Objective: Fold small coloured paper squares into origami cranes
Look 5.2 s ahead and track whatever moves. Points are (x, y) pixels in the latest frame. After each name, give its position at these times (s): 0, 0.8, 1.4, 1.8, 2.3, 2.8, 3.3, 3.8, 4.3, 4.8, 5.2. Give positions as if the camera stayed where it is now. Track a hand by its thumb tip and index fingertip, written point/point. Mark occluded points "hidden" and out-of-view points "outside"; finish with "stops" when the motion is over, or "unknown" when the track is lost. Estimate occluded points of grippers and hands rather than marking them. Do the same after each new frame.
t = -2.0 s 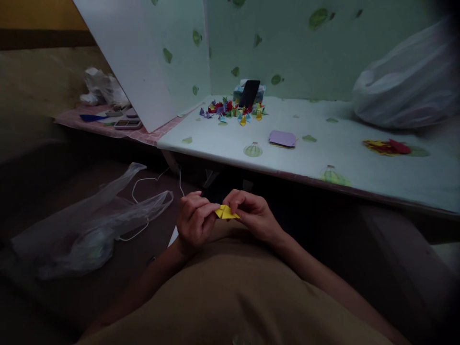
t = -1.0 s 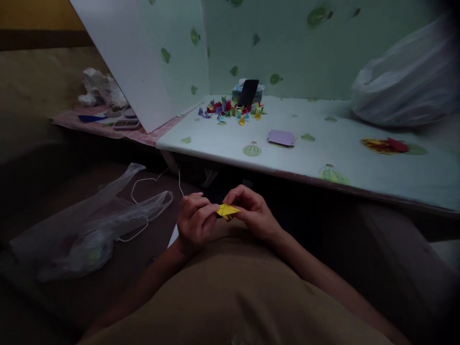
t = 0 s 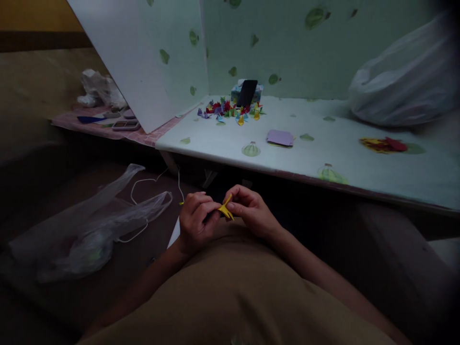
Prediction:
yellow origami paper: (226, 210) (224, 202) (225, 201) (223, 199) (222, 200) (223, 198) (223, 200) (220, 206) (221, 207) (223, 208) (224, 211)
left hand: (218, 209)/(221, 208) (220, 200)/(224, 210) (222, 205)/(221, 196) (220, 203)/(219, 201) (218, 202)/(218, 200) (218, 203)/(220, 201) (218, 204)/(220, 203) (217, 204)/(216, 200) (222, 210)/(219, 201) (222, 209)/(221, 207) (221, 212)/(221, 212)
right hand: (226, 206)/(228, 203) (224, 200)/(228, 201) (225, 199)/(230, 204) (226, 198)/(227, 202) (224, 200)/(225, 202) (224, 204)/(226, 206) (225, 204)/(228, 195) (222, 210)/(224, 212) (225, 209)/(225, 212) (225, 207)/(225, 211) (224, 212)/(221, 209)

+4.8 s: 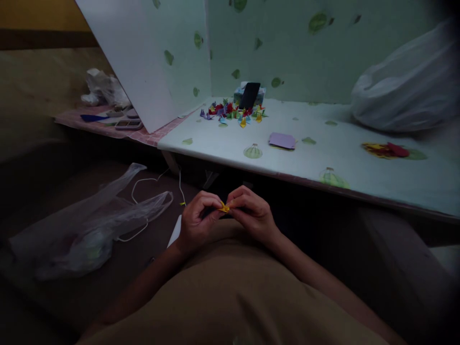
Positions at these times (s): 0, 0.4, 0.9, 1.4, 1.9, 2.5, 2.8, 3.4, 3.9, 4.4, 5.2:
yellow origami paper: (224, 209) (225, 213) (226, 205) (224, 202) (225, 200) (225, 210) (225, 211) (221, 211) (220, 209) (220, 204) (222, 201)
left hand: (223, 211)/(222, 209) (222, 213)/(223, 213) (221, 206)/(222, 209) (226, 207)/(226, 208) (224, 205)/(223, 205) (222, 210)/(224, 207) (225, 212)/(224, 209) (221, 203)/(219, 207) (218, 200)/(218, 206) (219, 202)/(218, 205) (224, 205)/(221, 209)
right hand: (227, 209)/(227, 213) (225, 213)/(223, 211) (225, 208)/(230, 211) (224, 206)/(231, 209) (224, 205)/(230, 205) (229, 207)/(227, 212) (228, 208)/(225, 212) (223, 207)/(226, 214) (223, 207)/(227, 213) (226, 200)/(229, 208) (225, 203)/(227, 199)

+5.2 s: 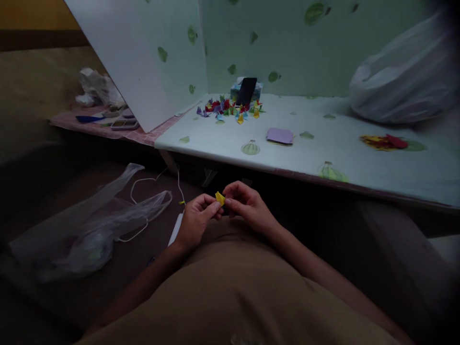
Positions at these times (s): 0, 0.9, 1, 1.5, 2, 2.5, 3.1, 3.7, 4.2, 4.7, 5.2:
left hand: (222, 203)/(219, 207) (218, 201)/(220, 207) (217, 200)/(219, 206) (216, 200)/(216, 204) (219, 201)/(221, 205) (220, 201)/(220, 202) (220, 201)/(219, 199) (220, 205)/(219, 203) (224, 211)/(215, 212) (220, 203)/(218, 202) (216, 199)/(216, 195)
right hand: (223, 200)/(225, 197) (223, 202)/(226, 201) (223, 204)/(226, 203) (222, 201)/(225, 200) (222, 203)/(224, 204) (222, 201)/(226, 199) (223, 199)/(225, 203) (221, 203)/(225, 204) (219, 210)/(224, 209) (225, 199)/(224, 199) (224, 199)/(228, 202)

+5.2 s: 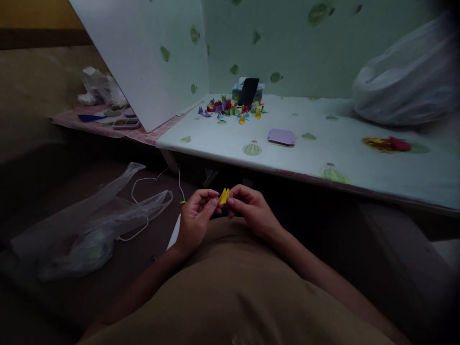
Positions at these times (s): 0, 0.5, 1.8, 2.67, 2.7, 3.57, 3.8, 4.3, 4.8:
left hand: (217, 199)/(217, 196) (228, 204)/(227, 200) (230, 210)/(231, 202) (221, 203)/(221, 201) (222, 203)/(221, 201) (221, 200)/(219, 199) (219, 199)/(220, 200) (224, 203)/(224, 204) (224, 203)/(224, 206)

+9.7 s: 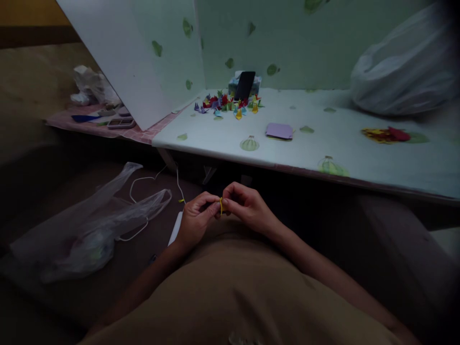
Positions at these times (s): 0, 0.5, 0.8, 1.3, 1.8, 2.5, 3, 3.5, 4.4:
left hand: (222, 203)/(224, 206) (217, 198)/(218, 199) (216, 197)/(217, 198) (218, 199)/(219, 198) stops

